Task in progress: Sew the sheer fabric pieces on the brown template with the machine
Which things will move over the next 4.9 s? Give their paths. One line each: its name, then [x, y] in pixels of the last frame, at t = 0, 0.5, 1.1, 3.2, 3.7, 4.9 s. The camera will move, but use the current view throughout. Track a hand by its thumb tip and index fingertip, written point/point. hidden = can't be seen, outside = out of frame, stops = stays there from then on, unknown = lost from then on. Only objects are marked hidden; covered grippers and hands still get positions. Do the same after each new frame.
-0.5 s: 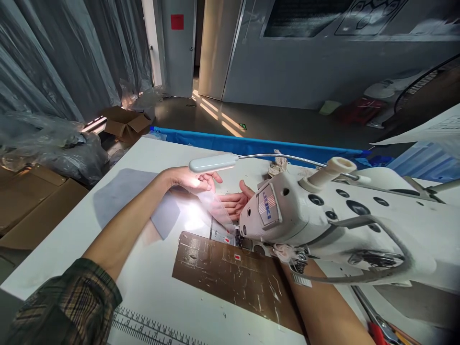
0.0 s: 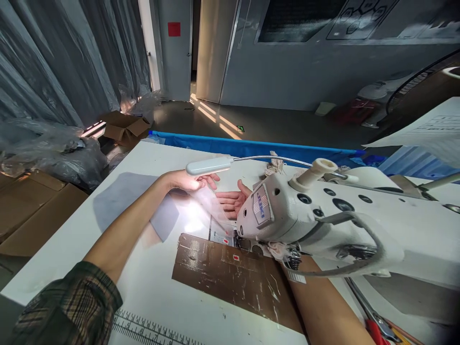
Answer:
sheer pale pink fabric piece: [211, 204] [219, 222] [221, 243] [219, 320] [217, 243] [204, 283]
blue thread snips: [348, 327] [348, 327] [348, 327] outside hidden [255, 275]
left hand: [202, 183]/[219, 182] [220, 228]/[221, 230] [214, 255]/[207, 259] [183, 336]/[199, 333] [227, 262]/[221, 265] outside

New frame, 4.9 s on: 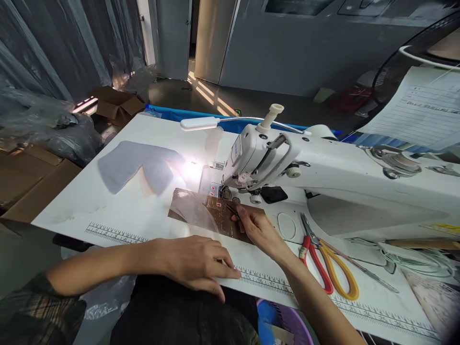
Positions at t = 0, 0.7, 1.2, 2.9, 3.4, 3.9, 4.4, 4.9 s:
sheer pale pink fabric piece: [195, 215] [203, 231] [199, 223] [200, 231] [200, 226] [199, 230] [204, 235] [204, 235]
blue thread snips: [234, 210] [208, 211] hidden [280, 228] stops
left hand: [225, 291]/[236, 274] [201, 243]/[199, 229] [200, 200]/[201, 198] [215, 186]/[216, 188] [206, 175]/[210, 176] [205, 170]/[209, 167] [216, 196]/[218, 191] [218, 191]/[221, 186]
right hand: [236, 204]/[234, 224] [207, 205]/[218, 222] [233, 212]/[238, 229] unknown

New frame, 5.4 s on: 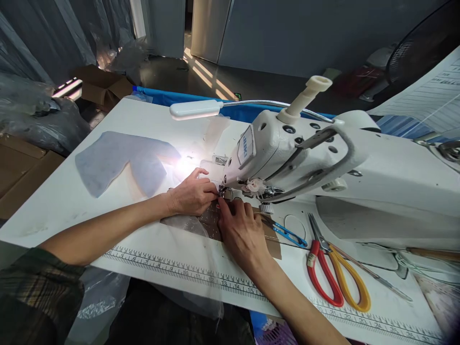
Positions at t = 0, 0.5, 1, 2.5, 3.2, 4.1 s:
sheer pale pink fabric piece: [201, 240] [203, 235] [208, 220] [191, 219] [190, 224] [189, 223]
left hand: [211, 195]/[213, 201] [209, 195]/[216, 194] [204, 229]/[188, 209] [208, 212]/[209, 203] [208, 215]/[211, 202] [209, 219]/[212, 202]
right hand: [226, 214]/[221, 202] [227, 217]/[222, 200] [228, 217]/[222, 200] [216, 214]/[214, 214] [215, 220]/[212, 216] [215, 225]/[213, 223]

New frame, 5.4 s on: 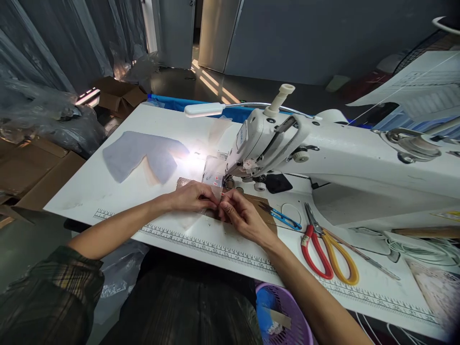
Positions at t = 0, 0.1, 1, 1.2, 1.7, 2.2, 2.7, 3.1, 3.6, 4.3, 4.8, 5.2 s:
sheer pale pink fabric piece: [201, 199] [204, 198] [215, 198] [215, 203] [228, 208] [228, 233] [224, 221] [211, 197] [217, 202] [220, 202] [216, 198] [211, 199]
left hand: [217, 207]/[218, 211] [217, 211]/[218, 214] [205, 205]/[203, 208] [203, 212]/[198, 217] [207, 211]/[201, 215] [234, 270]/[224, 255] [224, 203]/[219, 201] [202, 176]/[209, 169] [224, 213]/[223, 208] [219, 202]/[216, 206] [221, 201]/[217, 187] [215, 194]/[211, 176]
right hand: [228, 200]/[227, 204] [243, 197]/[246, 200] [213, 229]/[210, 237] [231, 196]/[228, 208] [255, 194]/[247, 201] [264, 203]/[256, 207] [226, 219]/[223, 210] [233, 203]/[226, 204] [241, 200]/[231, 198] [239, 210]/[245, 222] [219, 217]/[215, 193] [210, 207]/[211, 207]

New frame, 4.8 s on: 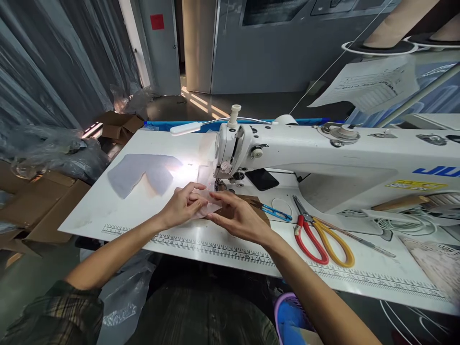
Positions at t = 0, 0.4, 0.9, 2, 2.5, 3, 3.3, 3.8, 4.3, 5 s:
left hand: [210, 200]/[207, 190] [206, 196]/[201, 181] [208, 189]/[199, 181] [202, 193]/[204, 185] [206, 189]/[200, 187] [211, 199]/[204, 187] [209, 198]/[204, 190] [209, 199]/[205, 192] [212, 207]/[209, 197] [213, 215]/[212, 202]
right hand: [209, 214]/[205, 196] [201, 206]/[204, 209] [202, 205]/[208, 208] [208, 203]/[207, 209] [206, 199]/[209, 205] [215, 193]/[216, 201] [217, 190]/[218, 199] [210, 204]/[210, 200] [212, 195]/[216, 202] [211, 199]/[217, 205]

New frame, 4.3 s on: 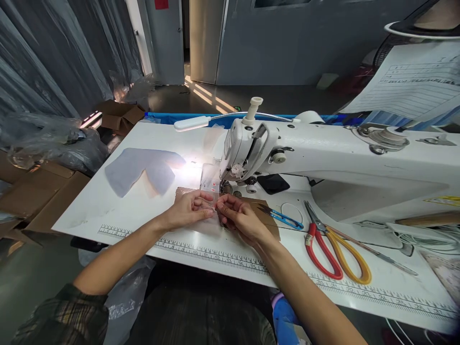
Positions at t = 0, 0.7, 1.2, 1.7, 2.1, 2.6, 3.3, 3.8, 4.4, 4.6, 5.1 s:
sheer pale pink fabric piece: [209, 209] [209, 212] [200, 203] [202, 211] [201, 212] [204, 213] [204, 216] [205, 217] [208, 228] [206, 227] [206, 224]
left hand: [218, 213]/[213, 200] [218, 221]/[217, 206] [194, 194]/[193, 182] [212, 200]/[206, 203] [212, 203]/[205, 209] [214, 210]/[209, 214] [208, 219]/[203, 223] [218, 219]/[212, 225] [216, 225]/[216, 230] [216, 225]/[217, 230] [210, 223]/[209, 228]
right hand: [218, 201]/[221, 206] [217, 205]/[223, 210] [209, 273]/[218, 277] [204, 209]/[204, 212] [209, 210]/[210, 202] [211, 205]/[209, 213] [228, 206]/[224, 210] [208, 231]/[212, 236] [222, 225]/[219, 227] [221, 225]/[221, 230] [225, 221]/[223, 221]

